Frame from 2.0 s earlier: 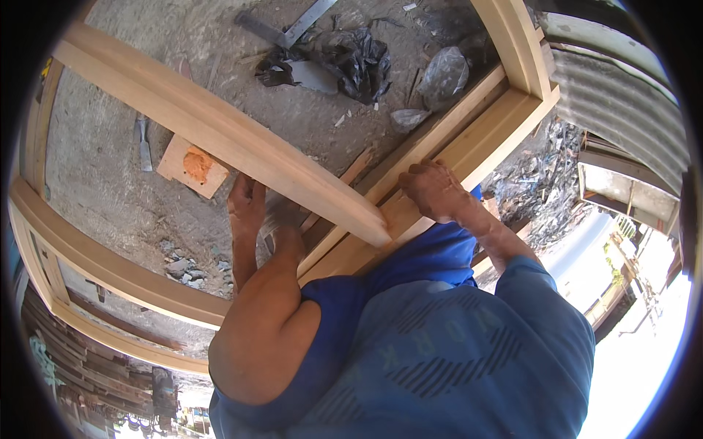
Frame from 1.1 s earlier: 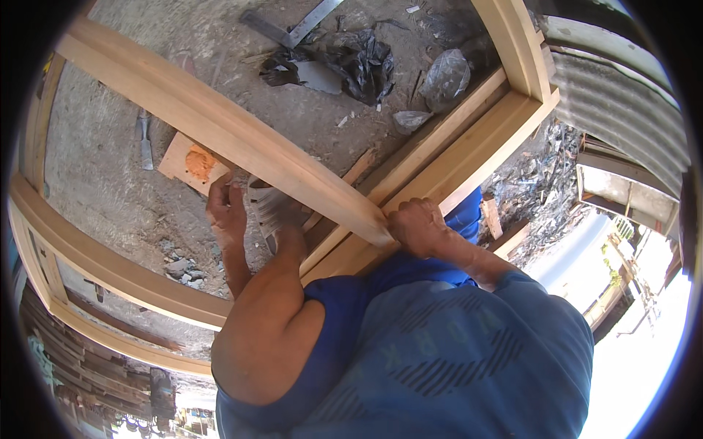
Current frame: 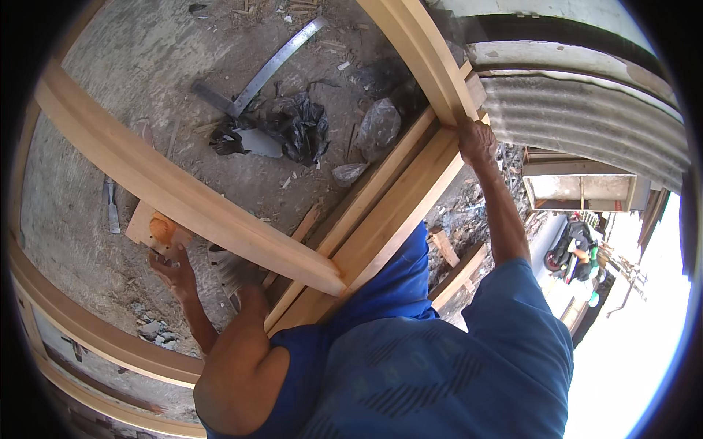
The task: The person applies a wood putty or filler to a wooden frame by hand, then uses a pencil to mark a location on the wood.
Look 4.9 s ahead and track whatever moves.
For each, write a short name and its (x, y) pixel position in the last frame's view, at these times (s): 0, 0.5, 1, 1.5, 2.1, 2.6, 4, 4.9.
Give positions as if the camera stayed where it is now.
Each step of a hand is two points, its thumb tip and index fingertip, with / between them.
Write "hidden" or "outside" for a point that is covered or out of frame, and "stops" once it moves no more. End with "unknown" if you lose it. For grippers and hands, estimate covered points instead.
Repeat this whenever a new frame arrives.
small wooden block with orange putty: (158, 228) (158, 228) (158, 228) (158, 228) (158, 228) (159, 227) (167, 254) (181, 226)
thin wooden putty stick: hidden hidden (483, 160) (476, 134) (478, 158) (463, 146) (249, 221) (187, 278)
left hand: (178, 241)/(150, 247) (191, 261)/(165, 261) (193, 251)/(163, 246) (283, 336)/(242, 282) (280, 348)/(250, 293) (282, 352)/(254, 296) (229, 310)/(142, 286) (193, 285)/(152, 282)
right hand: (465, 131)/(464, 127) (466, 132)/(464, 126) (488, 130)/(490, 132) (485, 137)/(483, 132) (487, 128)/(484, 127) (479, 144)/(478, 146) (271, 217)/(266, 216) (200, 272)/(203, 267)

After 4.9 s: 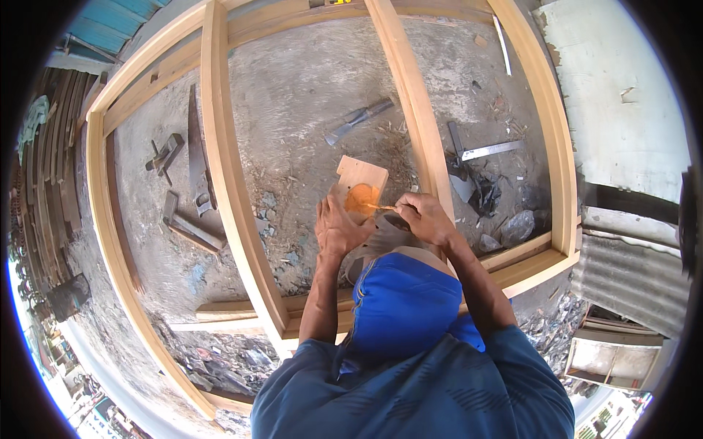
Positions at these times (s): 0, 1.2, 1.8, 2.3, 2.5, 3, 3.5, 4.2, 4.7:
small wooden block with orange putty: (360, 188) (370, 196) (373, 195) (370, 192) (369, 193) (364, 192) (365, 191) (351, 190) (347, 192)
thin wooden putty stick: (382, 206) (378, 206) (388, 197) (394, 196) (384, 201) (379, 205) (377, 212) (370, 200) (360, 191)
left hand: (367, 218)/(334, 189) (369, 227)/(343, 194) (372, 227)/(345, 190) (368, 223)/(341, 188) (367, 224)/(340, 190) (366, 223)/(338, 190) (368, 221)/(339, 188) (356, 212)/(327, 190) (366, 195)/(371, 197)
right hand: (401, 209)/(400, 210) (390, 209)/(390, 207) (402, 205)/(402, 203) (411, 201)/(412, 198) (401, 205)/(402, 204) (393, 209)/(395, 209) (390, 216)/(391, 217) (384, 203)/(385, 200) (381, 196)/(378, 187)

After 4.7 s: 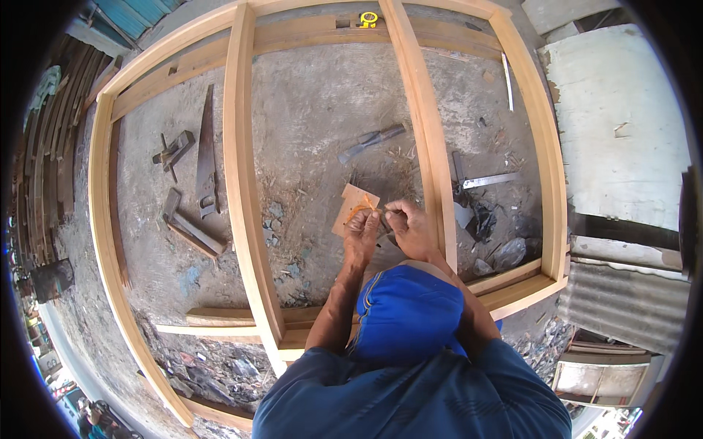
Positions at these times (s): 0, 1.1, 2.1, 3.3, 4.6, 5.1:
left hand: (376, 214)/(380, 216) (380, 220)/(375, 221) (275, 250)/(274, 244) (289, 262)/(291, 245) (294, 248)/(295, 233) (289, 246)/(288, 238)
right hand: (391, 215)/(389, 207) (396, 209)/(392, 201) (455, 215)/(468, 211) (537, 409)/(532, 397) (598, 384)/(602, 322) (593, 326)/(585, 270)

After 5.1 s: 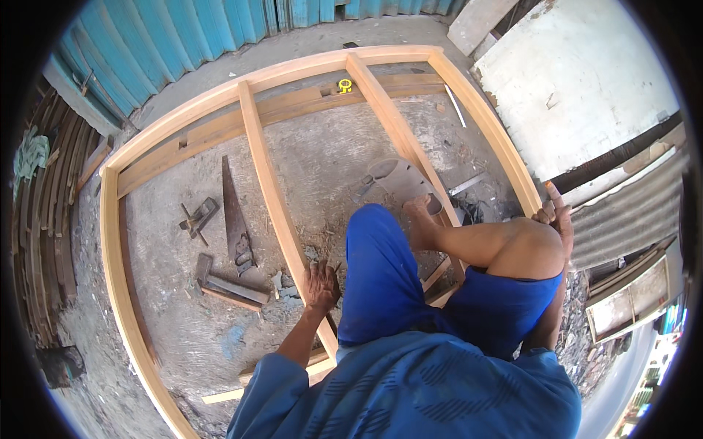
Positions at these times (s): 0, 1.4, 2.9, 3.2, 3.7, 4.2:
thin wooden putty stick: hidden (302, 405) (358, 419) stops
left hand: (333, 275)/(329, 269) (308, 402)/(309, 402) (361, 417)/(366, 416) stops
right hand: (571, 205)/(548, 185) (294, 281)/(275, 279) (341, 343)/(348, 348) (342, 349)/(346, 352) (338, 356)/(343, 354) (343, 343)/(346, 353)

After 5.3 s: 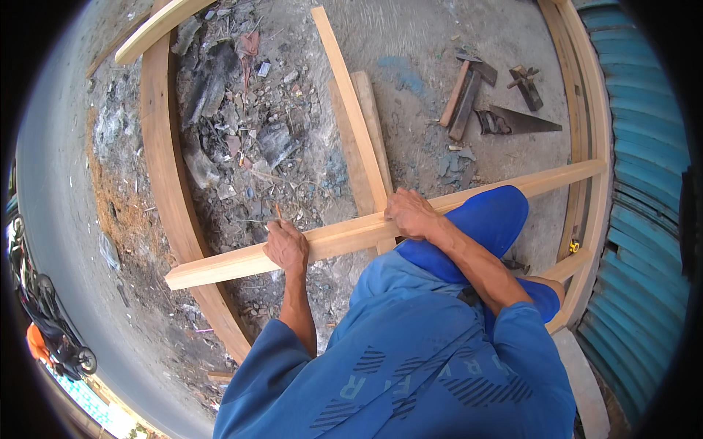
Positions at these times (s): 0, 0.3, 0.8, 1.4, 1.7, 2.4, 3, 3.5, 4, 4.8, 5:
right hand: (400, 220)/(388, 218) (400, 215)/(385, 214) (400, 215)/(383, 213) (403, 215)/(388, 213) (402, 217)/(386, 216) (400, 215)/(375, 213) (403, 208)/(392, 205) (401, 201)/(390, 197) (403, 211)/(384, 209) (466, 170)/(453, 155) (540, 164)/(532, 146)

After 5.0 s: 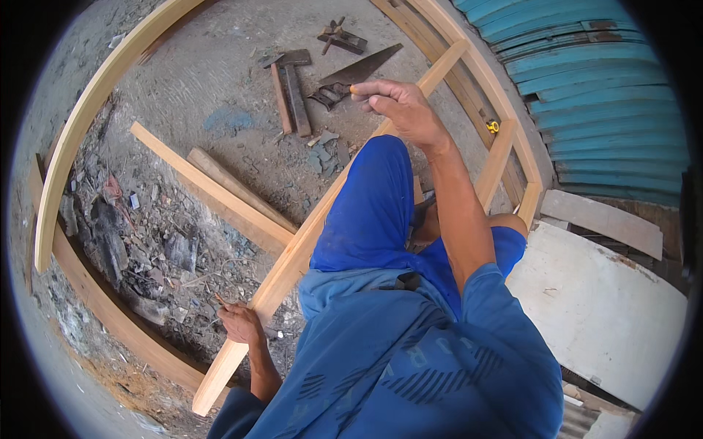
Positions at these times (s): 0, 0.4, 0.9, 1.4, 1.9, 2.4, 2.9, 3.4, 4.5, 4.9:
thin wooden putty stick: (220, 301) (222, 298) (223, 297) (227, 297) (227, 296) (231, 293) (236, 290) stops
left hand: (228, 305)/(227, 309) (227, 302)/(226, 307) (231, 302)/(231, 308) (234, 302)/(234, 308) (234, 301)/(233, 308) (238, 300)/(236, 303) (242, 299)/(238, 300) stops
right hand: (371, 102)/(354, 92) (514, 133)/(505, 119) (472, 149)/(461, 139) (451, 133)/(438, 125) (446, 146)/(437, 141) (271, 254)/(263, 246) (253, 271)/(236, 269) (253, 274)/(240, 274) (313, 234)/(301, 241) (310, 238)/(304, 241)

